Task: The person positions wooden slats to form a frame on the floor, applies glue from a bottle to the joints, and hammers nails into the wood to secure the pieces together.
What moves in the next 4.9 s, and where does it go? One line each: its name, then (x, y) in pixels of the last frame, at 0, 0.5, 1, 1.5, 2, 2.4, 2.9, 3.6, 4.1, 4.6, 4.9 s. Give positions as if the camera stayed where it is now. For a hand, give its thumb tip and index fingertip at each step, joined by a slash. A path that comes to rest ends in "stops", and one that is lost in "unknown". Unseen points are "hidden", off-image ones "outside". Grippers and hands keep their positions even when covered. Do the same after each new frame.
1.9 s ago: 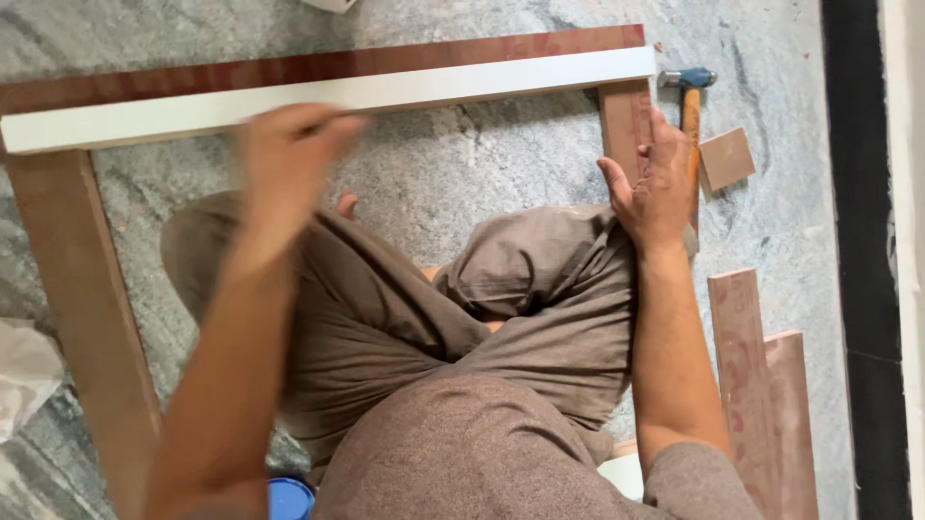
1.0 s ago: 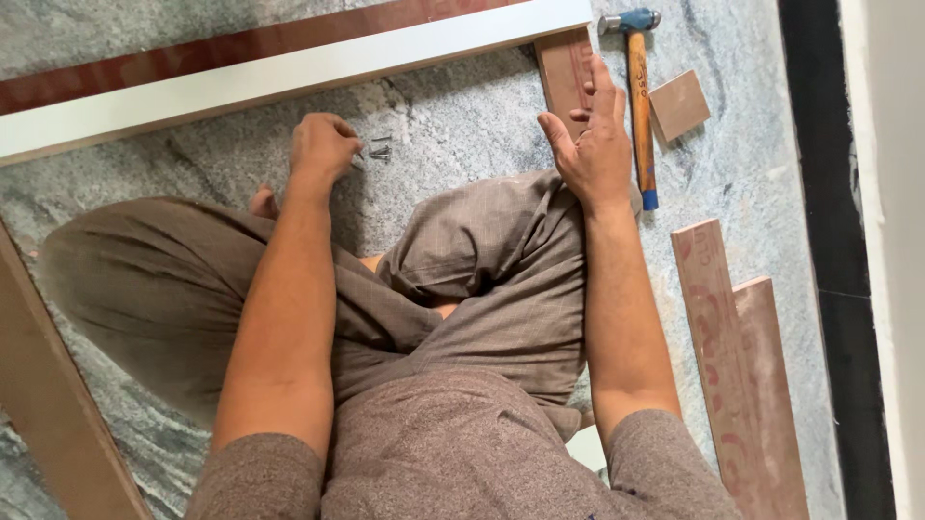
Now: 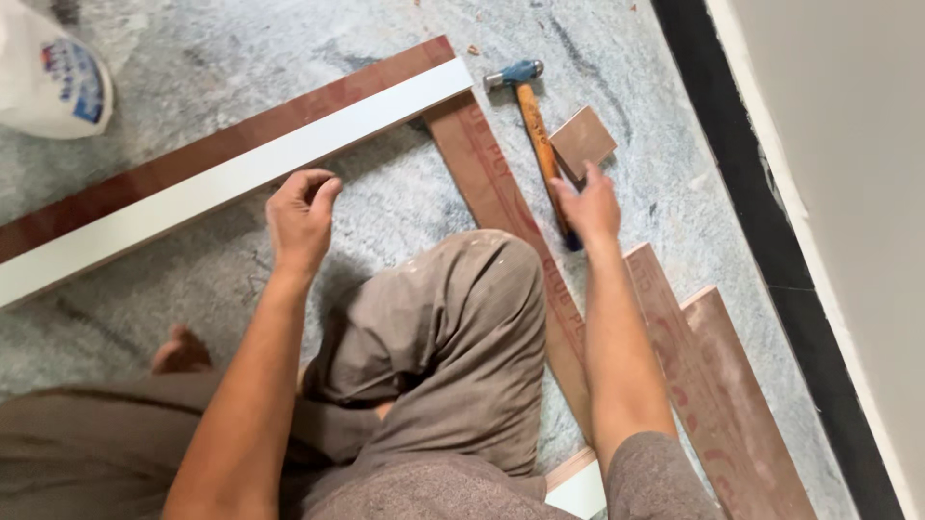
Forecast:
ball-peen hammer with blue head and wooden handle: (535, 130) (534, 127) (567, 191) (552, 194) (501, 134) (475, 93) (462, 103) (499, 70) (528, 68) (538, 60) (457, 122)
left hand: (335, 181)/(332, 178) (426, 68)/(423, 66) (400, 97)/(394, 97) (407, 103)/(401, 103) (410, 110)/(407, 109) (410, 111)/(408, 108) (412, 110)/(408, 112) (415, 139)/(391, 102) stops
right hand: (547, 172)/(588, 150) (549, 193)/(572, 182) (539, 254)/(554, 253) (529, 256)/(542, 253) (530, 206)/(543, 170) (510, 174)/(516, 126) (500, 177)/(500, 131) (529, 163)/(538, 113) (533, 166)/(550, 122) (537, 166)/(556, 121) (490, 187)/(493, 147)

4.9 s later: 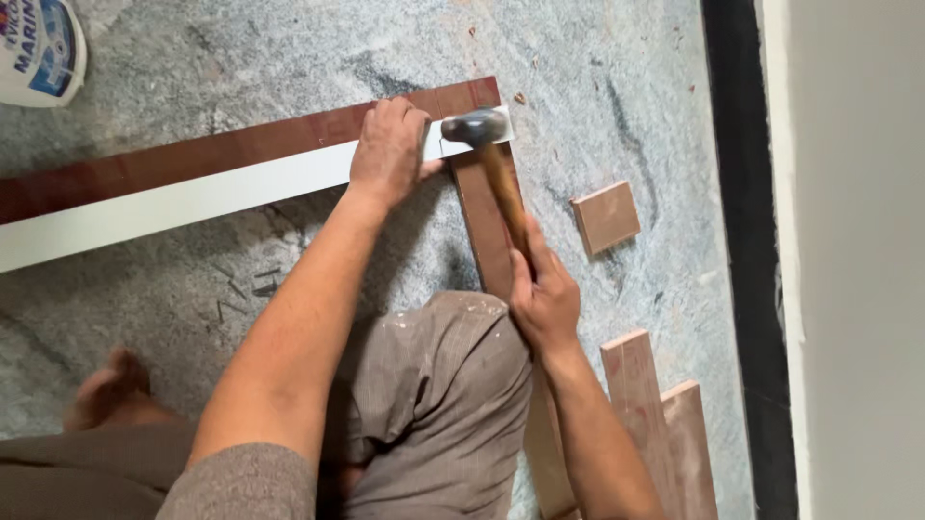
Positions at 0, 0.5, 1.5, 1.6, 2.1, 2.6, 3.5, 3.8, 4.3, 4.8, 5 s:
ball-peen hammer with blue head and wooden handle: (499, 179) (572, 233) (565, 193) stops
left hand: (436, 164)/(423, 123) (428, 168)/(418, 127) (426, 176)/(423, 128) (426, 175)/(423, 129) (421, 178)/(422, 130) (414, 176)/(414, 134) (419, 177)/(413, 133) stops
right hand: (515, 252)/(531, 214) (540, 302)/(577, 274) (488, 145)/(499, 131) (489, 147)/(500, 134) (487, 147)/(505, 136) (473, 160)/(497, 140) (480, 161)/(502, 136) (479, 163)/(503, 136) (488, 144)/(501, 133) (485, 147)/(502, 138) (488, 142)/(506, 128)

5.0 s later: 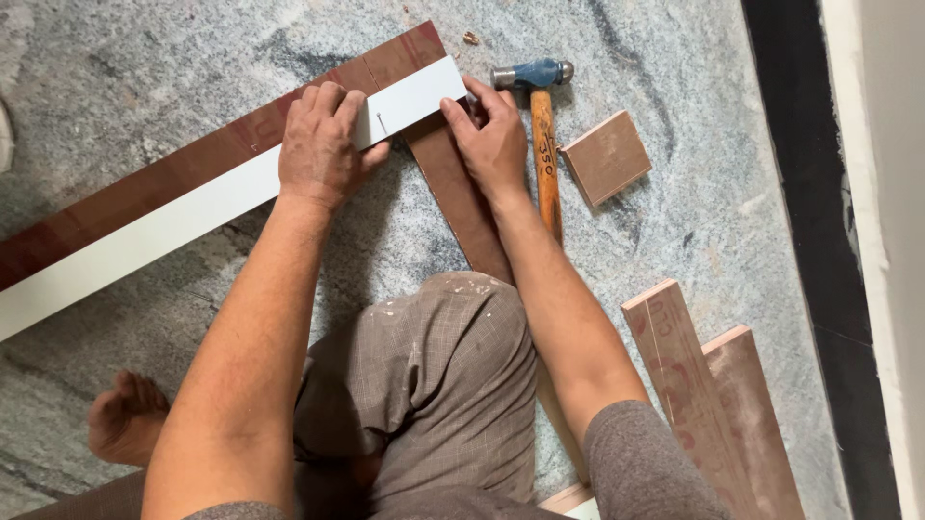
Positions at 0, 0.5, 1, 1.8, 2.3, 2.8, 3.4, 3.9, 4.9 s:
ball-peen hammer with blue head and wooden handle: (543, 140) (543, 140) (543, 140) (543, 140) (543, 140) (543, 140) (546, 129) (524, 143) (458, 123)
left hand: (382, 150)/(358, 98) (382, 151)/(360, 99) (382, 150)/(358, 97) (382, 148)/(359, 98) (389, 149)/(361, 98) (388, 147)/(361, 98) (390, 145)/(367, 100) (400, 143)/(371, 97) (402, 143)/(372, 97)
right hand: (439, 96)/(462, 72) (427, 79)/(450, 58) (432, 94)/(462, 100) (431, 98)/(465, 98) (434, 97)/(466, 98) (435, 97)/(467, 85) (519, 178)/(566, 154) (534, 224)/(552, 170) (509, 199)/(502, 154)

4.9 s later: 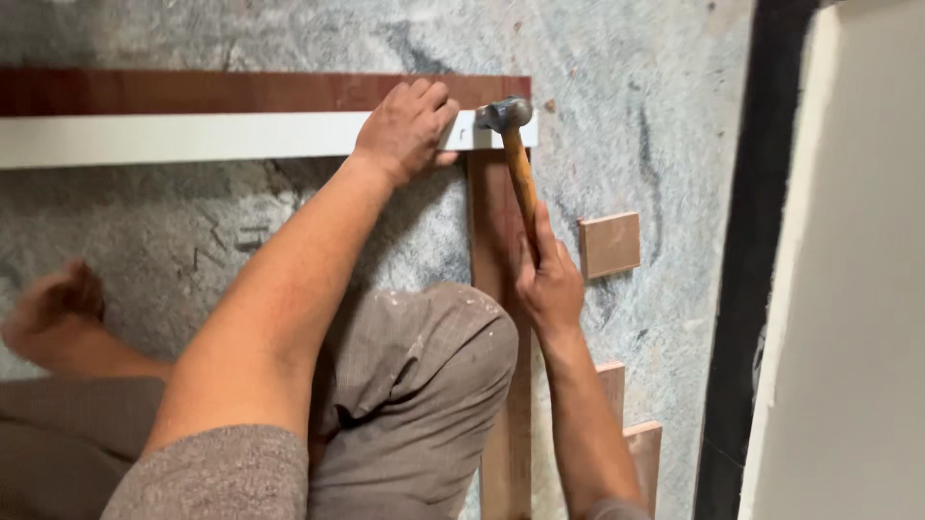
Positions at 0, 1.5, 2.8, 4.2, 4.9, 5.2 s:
ball-peen hammer with blue head and wooden handle: (519, 168) (568, 283) (590, 217) (525, 179) (639, 207) (514, 170)
left hand: (454, 162)/(449, 113) (501, 188)/(526, 147) (360, 151)/(368, 100) (414, 152)/(417, 76) (418, 153)/(418, 75) (422, 156)/(423, 75)
right hand: (527, 247)/(543, 208) (519, 331)/(562, 314) (568, 266)/(583, 231) (529, 247)/(544, 209) (565, 278)/(622, 251) (517, 251)/(541, 209)

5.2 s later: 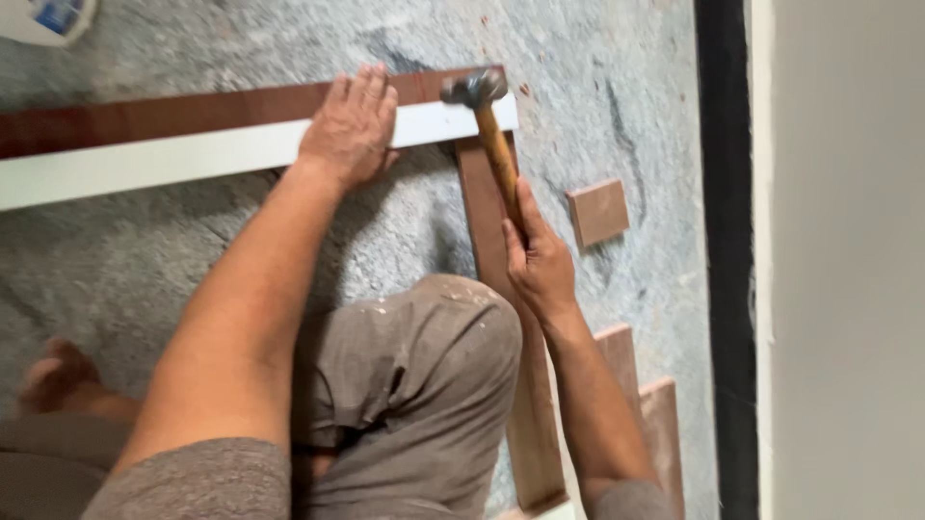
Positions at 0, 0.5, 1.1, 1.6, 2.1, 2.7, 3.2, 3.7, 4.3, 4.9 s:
ball-peen hammer with blue head and wooden handle: (496, 147) (540, 152) (541, 269) (530, 264) (531, 270) (546, 251) (559, 248) (567, 258) (558, 247) (558, 253)
left hand: (407, 151)/(398, 74) (406, 151)/(399, 76) (440, 130)/(437, 102) (438, 144)/(443, 100) (503, 160)/(511, 108) (512, 131)/(524, 121) (267, 163)/(246, 111) (257, 163)/(238, 127) (256, 194)/(282, 189) (289, 210)/(280, 205)
right hand: (510, 225)/(526, 180) (538, 242)/(567, 192) (513, 342)/(551, 308) (507, 334)/(543, 299) (505, 336)/(544, 303) (512, 320)/(549, 289) (516, 317)/(559, 285) (521, 329)/(571, 296) (518, 320)/(567, 288) (518, 326)/(565, 296)

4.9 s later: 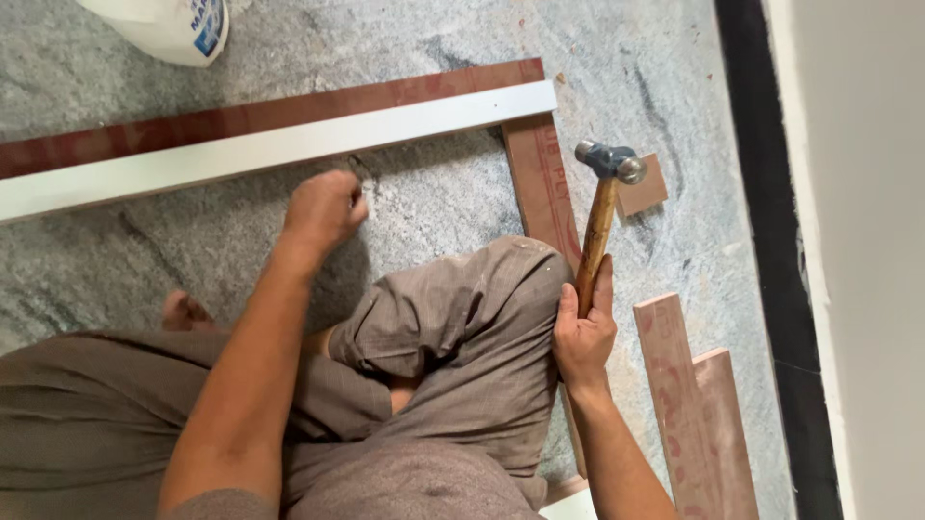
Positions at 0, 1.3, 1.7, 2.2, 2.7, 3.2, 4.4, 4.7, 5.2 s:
ball-peen hammer with blue head and wooden handle: (600, 217) (620, 170) (439, 120) (435, 135) (467, 118) (474, 106) (440, 128) (543, 89) (548, 104)
left hand: (363, 199)/(355, 196) (380, 124)/(373, 97) (383, 124)/(371, 89) (380, 120)/(366, 80) (393, 150)/(365, 93) (373, 163)/(356, 122) stops
right hand: (567, 286)/(610, 256) (586, 237)/(608, 209) (486, 178)/(478, 134) (487, 187)/(475, 146) (503, 179)/(501, 136) (506, 170)/(509, 127) (496, 173)/(478, 135) (535, 163)/(546, 119) (523, 159)/(514, 142)

